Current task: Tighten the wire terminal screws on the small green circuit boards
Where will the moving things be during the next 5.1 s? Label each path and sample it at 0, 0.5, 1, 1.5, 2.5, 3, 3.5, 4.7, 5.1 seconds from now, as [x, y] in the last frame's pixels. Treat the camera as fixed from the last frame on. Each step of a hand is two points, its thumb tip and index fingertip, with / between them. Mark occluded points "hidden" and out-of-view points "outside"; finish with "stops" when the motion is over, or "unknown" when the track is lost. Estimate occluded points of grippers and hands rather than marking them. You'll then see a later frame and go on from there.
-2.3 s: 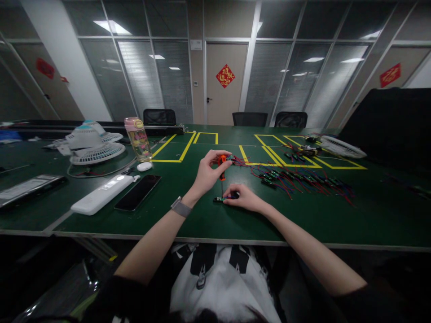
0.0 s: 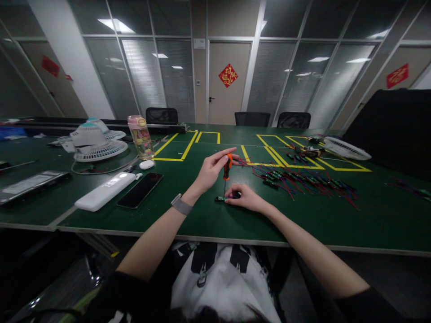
left hand: [229, 157]/[237, 150] [227, 155]/[231, 147] [227, 155]/[234, 148] [227, 156]/[236, 151] [228, 157]/[234, 150] [231, 159]/[232, 155] [230, 159]/[231, 154] [179, 180]/[174, 173] [184, 176]/[178, 166]
right hand: [226, 202]/[226, 199] [226, 202]/[225, 199] [226, 201]/[226, 199] [225, 202]/[225, 199] [225, 201]/[225, 199] [226, 201]/[225, 199] [225, 202]/[225, 200] [227, 179]/[232, 182] [226, 179]/[231, 180]

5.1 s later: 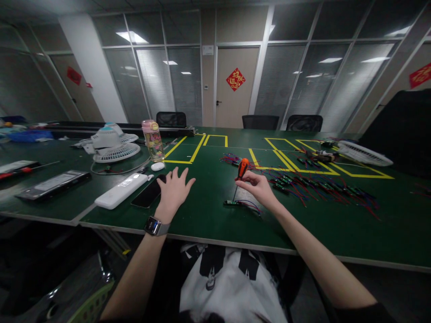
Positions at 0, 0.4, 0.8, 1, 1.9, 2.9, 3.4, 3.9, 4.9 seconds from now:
left hand: [194, 178]/[188, 169] [245, 170]/[256, 160] [248, 168]/[253, 163] [246, 165]/[249, 160] [249, 169]/[251, 166] [242, 163]/[250, 158] [240, 162]/[250, 157] [243, 165]/[252, 155] [236, 161]/[246, 155]
right hand: [236, 183]/[240, 184] [235, 184]/[239, 186] [235, 205]/[235, 203] stops

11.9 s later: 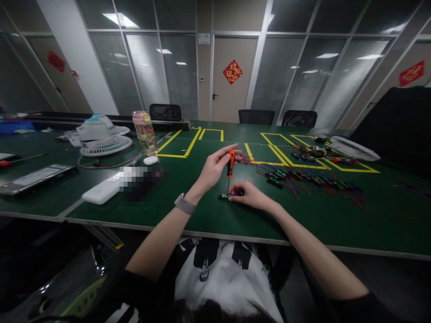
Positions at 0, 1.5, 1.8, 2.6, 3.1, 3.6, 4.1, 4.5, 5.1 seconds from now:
left hand: [232, 155]/[241, 146] [234, 155]/[240, 149] [239, 162]/[239, 152] [229, 152]/[237, 145] [227, 152]/[235, 141] [231, 153]/[236, 143] stops

